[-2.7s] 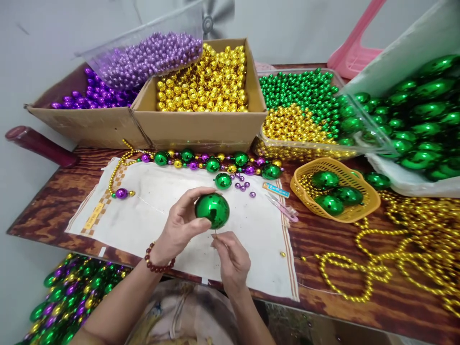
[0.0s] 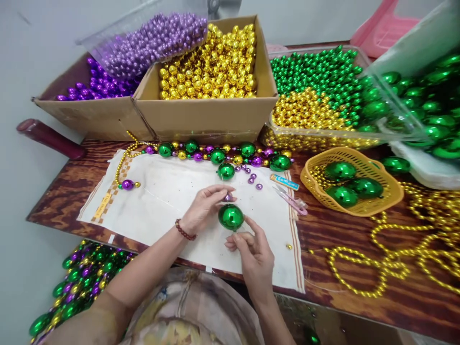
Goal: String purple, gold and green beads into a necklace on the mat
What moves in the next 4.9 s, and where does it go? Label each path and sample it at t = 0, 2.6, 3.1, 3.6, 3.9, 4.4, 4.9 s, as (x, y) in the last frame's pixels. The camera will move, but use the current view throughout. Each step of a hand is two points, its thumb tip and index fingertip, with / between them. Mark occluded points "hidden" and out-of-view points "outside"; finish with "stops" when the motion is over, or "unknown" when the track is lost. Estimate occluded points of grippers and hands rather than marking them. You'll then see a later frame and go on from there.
large green bead: (231, 217) (143, 192) stops
long beading needle: (231, 215) (241, 209) (234, 209) (224, 214) stops
small lavender bead: (228, 197) (158, 188) stops
large gold bead: hidden (211, 102) (218, 176) (214, 178) (214, 177) (213, 177) (222, 193)
left hand: (230, 189)/(232, 188) (211, 108)/(213, 90) (219, 184)/(220, 167) (213, 178)/(215, 167) (212, 177)/(214, 168) (212, 177)/(214, 168) (223, 202)/(220, 183)
right hand: (235, 233)/(241, 217) (245, 228)/(239, 229) (240, 237)/(232, 233) (234, 243)/(225, 238) (232, 242)/(225, 238) (231, 239)/(222, 235) (227, 234)/(220, 231)

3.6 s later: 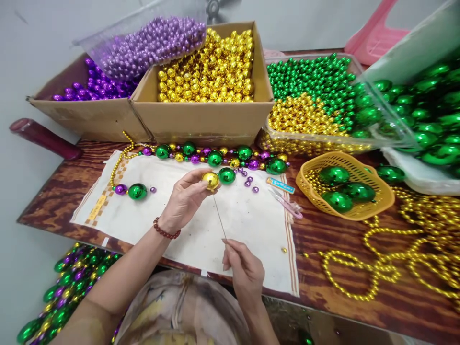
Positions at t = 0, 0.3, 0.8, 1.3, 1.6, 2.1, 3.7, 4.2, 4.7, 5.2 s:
long beading needle: (220, 218) (220, 217) (218, 215) (220, 217) (222, 221) (219, 220) hidden hidden hidden (284, 220)
large gold bead: (210, 181) (210, 181) (209, 180) (218, 197) (217, 200) (216, 201) hidden hidden hidden (278, 231)
left hand: (209, 181)/(212, 171) (209, 181)/(211, 171) (208, 181)/(211, 172) (218, 206)/(216, 187) (219, 212)/(218, 190) (217, 211)/(215, 190) (341, 88)/(336, 94) (333, 92)/(335, 82) (343, 79)/(341, 79) (328, 144)/(319, 141)
right hand: (230, 247)/(221, 242) (228, 245)/(220, 242) (227, 243)/(218, 239) (223, 238)/(215, 235) (226, 242)/(219, 239) (222, 238)/(215, 236) unknown

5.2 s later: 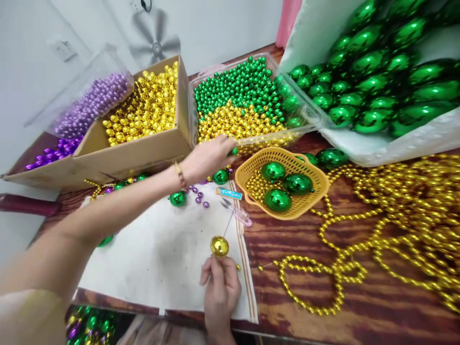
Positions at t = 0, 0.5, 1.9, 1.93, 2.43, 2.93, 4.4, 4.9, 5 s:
long beading needle: (225, 232) (220, 228) (163, 242) (163, 242) (159, 248) (158, 242) hidden hidden hidden
large gold bead: (219, 246) (215, 243) (166, 255) (166, 256) (161, 259) (160, 253) hidden hidden hidden
handful of small green beads: (233, 150) (212, 190) (201, 193) stops
small green bead: hidden hidden (144, 214) (143, 215) (141, 219) (141, 230) hidden hidden hidden
left hand: (235, 151)/(231, 149) (214, 192)/(212, 190) (145, 211)/(147, 208) (144, 210)/(146, 210) (138, 210)/(144, 216) (139, 222)/(149, 220) unknown
right hand: (215, 259)/(210, 267) (212, 258)/(208, 263) (166, 271)/(168, 274) (166, 271)/(167, 274) (162, 276)/(163, 280) (159, 265)/(162, 270) unknown

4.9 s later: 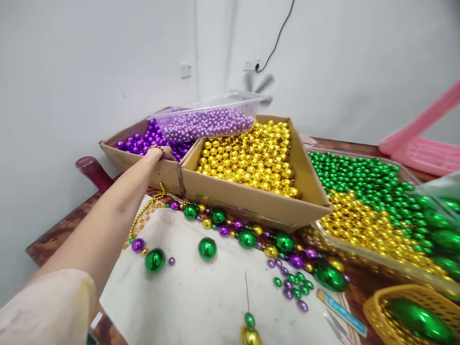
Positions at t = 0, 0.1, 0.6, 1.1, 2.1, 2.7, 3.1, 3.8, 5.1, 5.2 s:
long beading needle: hidden hidden (255, 329) outside (253, 343) (259, 343) (252, 334) (251, 327) (252, 333) (254, 336)
small green bead: hidden hidden (257, 343) outside outside outside outside (252, 335) (253, 341) outside
large purple bead: hidden hidden (238, 246) (266, 299) (270, 307) (285, 340) (272, 318) (263, 312) (274, 334) (276, 340)
left hand: (183, 153)/(178, 153) (182, 151)/(176, 151) (242, 258)/(243, 232) (269, 318)/(274, 284) (271, 313)/(268, 287) outside/(280, 316) (273, 329)/(267, 296) (265, 323)/(260, 293) outside/(273, 313) outside/(280, 318)

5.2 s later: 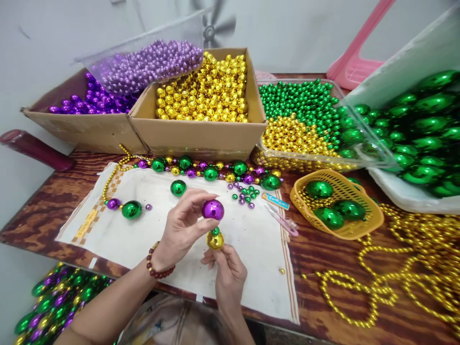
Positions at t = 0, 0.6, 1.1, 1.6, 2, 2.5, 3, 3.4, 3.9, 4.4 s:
long beading needle: (215, 226) (210, 217) (233, 220) (251, 230) (258, 230) (250, 226) (230, 224) (229, 219) (245, 207) (298, 240)
large gold bead: (215, 241) (213, 231) (241, 248) (267, 259) (275, 257) (262, 255) (235, 246) (234, 239) (227, 246) (223, 257)
small green bead: (215, 231) (211, 218) (240, 236) (266, 250) (274, 247) (259, 237) (232, 230) (231, 224) (231, 234) (230, 246)
large purple bead: (213, 211) (209, 203) (235, 219) (254, 233) (263, 229) (252, 215) (227, 211) (227, 208) (235, 220) (242, 243)
small gold bead: hidden hidden hidden hidden hidden (245, 179) (222, 183) (227, 191) (241, 210) (254, 241)
left hand: (217, 219)/(216, 198) (213, 204)/(209, 196) (234, 219)/(237, 203) (280, 142)/(282, 145) (281, 141)/(283, 140) (245, 174)/(254, 177) (222, 177)/(223, 183) (227, 187)/(227, 187) (248, 206)/(246, 211) (262, 236)/(258, 245)
right hand: (216, 247)/(209, 251) (216, 247)/(210, 248) (234, 253)/(228, 259) (253, 261)/(243, 266) (259, 260)/(248, 266) (253, 262)/(246, 272) (237, 257)/(233, 266) (235, 250)/(230, 259) (249, 235)/(245, 234) (302, 230)/(296, 236)

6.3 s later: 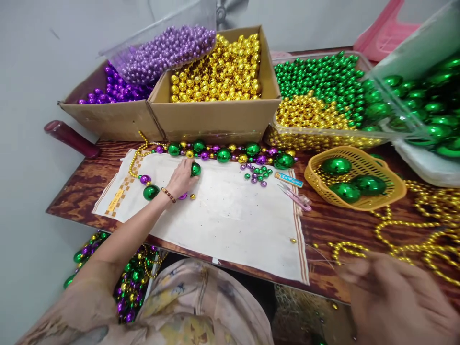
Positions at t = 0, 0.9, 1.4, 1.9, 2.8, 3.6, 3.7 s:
long beading needle: hidden (298, 197) (294, 205) (250, 208) (252, 206) (261, 196) (257, 192)
medium green bead: (194, 170) (270, 210) (262, 199) (252, 168) (261, 178) (264, 201) (260, 200)
left hand: (196, 175)/(196, 162) (268, 221)/(276, 200) (263, 212)/(264, 188) (249, 165)/(250, 153) (257, 182)/(257, 164) (262, 211)/(264, 183) (260, 210)/(261, 182)

